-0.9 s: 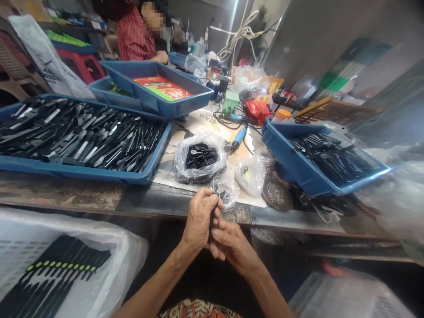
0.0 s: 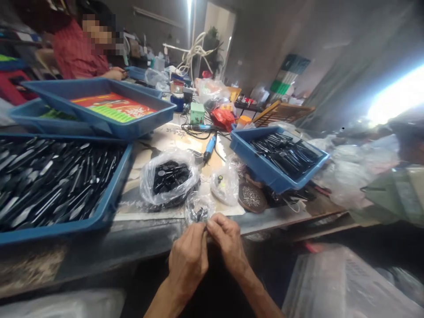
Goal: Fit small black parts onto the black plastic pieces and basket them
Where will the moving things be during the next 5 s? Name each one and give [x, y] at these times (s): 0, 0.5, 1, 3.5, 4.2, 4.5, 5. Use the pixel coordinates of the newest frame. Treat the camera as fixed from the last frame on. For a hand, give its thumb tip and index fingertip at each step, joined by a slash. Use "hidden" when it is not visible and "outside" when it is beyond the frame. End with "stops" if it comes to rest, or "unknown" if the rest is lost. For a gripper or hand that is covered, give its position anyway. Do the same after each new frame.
long black plastic piece: [205, 231] [194, 227] [190, 227] [332, 289] [353, 278] hidden [347, 299]
left hand: [204, 233]/[210, 230] [199, 226]/[197, 232] [191, 226]/[190, 234] [362, 304]/[346, 284] [400, 303]/[371, 282] unknown
right hand: [209, 221]/[213, 235] [227, 190]/[221, 190] [219, 166]/[217, 165] unknown

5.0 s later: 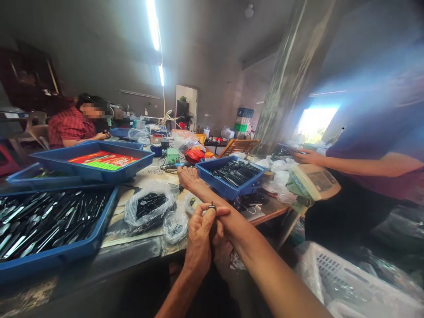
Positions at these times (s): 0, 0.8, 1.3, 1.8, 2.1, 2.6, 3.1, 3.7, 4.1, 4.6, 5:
long black plastic piece: [212, 210] [191, 254] [197, 248] [197, 248] [197, 248] [198, 251] [196, 254] [196, 254] [197, 257] [200, 252] [202, 254]
small round black part: hidden [202, 200] [204, 231] [204, 233] [205, 234] [204, 237] [202, 242] [202, 240] [201, 244] [204, 249] [204, 251]
left hand: [214, 209]/[221, 211] [195, 236]/[197, 244] [198, 238]/[200, 246] [200, 240]/[200, 245] [199, 240]/[199, 246] [199, 242]/[199, 248] [199, 244]/[199, 251] [198, 246]/[197, 253] [199, 248]/[198, 255] [200, 257]/[202, 260] [199, 260]/[204, 263]
right hand: [181, 174]/[179, 171] [203, 201]/[202, 201] [206, 219]/[204, 223] [208, 223]/[206, 227] [209, 223]/[209, 229] [205, 223]/[212, 235] [203, 226]/[212, 239] [207, 231]/[205, 233] [205, 234]/[204, 236] [208, 244]/[204, 243] [207, 247]/[202, 245]

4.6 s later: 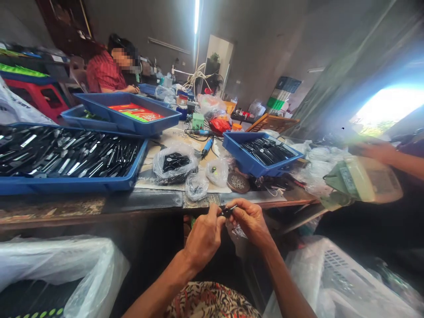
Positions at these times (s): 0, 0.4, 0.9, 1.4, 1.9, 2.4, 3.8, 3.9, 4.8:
long black plastic piece: [223, 213] [224, 215] [216, 215] [214, 218] [216, 220] [217, 220] [186, 183] [187, 182] [209, 187]
small round black part: [227, 212] [227, 213] [218, 212] [218, 214] [219, 215] [221, 216] hidden hidden hidden
left hand: [222, 217]/[224, 220] [220, 219]/[224, 222] [215, 219]/[218, 222] [221, 221]/[216, 218] [223, 220]/[217, 219] [224, 219]/[217, 219] [190, 178]/[187, 181] [191, 178]/[188, 180] [214, 182]/[212, 187]
right hand: [233, 209]/[227, 207] [231, 211]/[226, 208] [223, 210]/[219, 209] [221, 207]/[219, 213] [222, 208]/[221, 214] [222, 210]/[220, 214] [197, 177]/[194, 179] [195, 175]/[193, 177] [223, 174]/[220, 181]

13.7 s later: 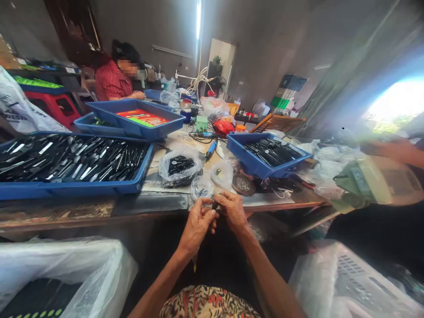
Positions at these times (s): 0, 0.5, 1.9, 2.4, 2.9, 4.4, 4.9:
long black plastic piece: [213, 212] [201, 208] [197, 187] hidden hidden [193, 179] [195, 180]
left hand: [217, 209]/[213, 204] [205, 199]/[204, 197] [199, 182]/[198, 186] unknown
right hand: [214, 193]/[218, 203] [208, 188]/[209, 197] [219, 173]/[215, 172] [218, 174]/[217, 174] [219, 173]/[215, 172] [199, 177]/[198, 174] [198, 180]/[199, 175]

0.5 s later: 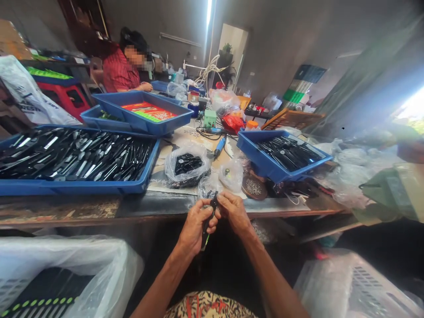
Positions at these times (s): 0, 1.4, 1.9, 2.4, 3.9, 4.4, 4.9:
long black plastic piece: [210, 216] [205, 191] hidden hidden [201, 181] stops
left hand: [214, 207]/[213, 204] [207, 185]/[206, 189] unknown
right hand: [218, 194]/[218, 204] [228, 174]/[224, 172] [226, 175]/[225, 174] [228, 174]/[224, 172] [208, 180]/[206, 176] stops

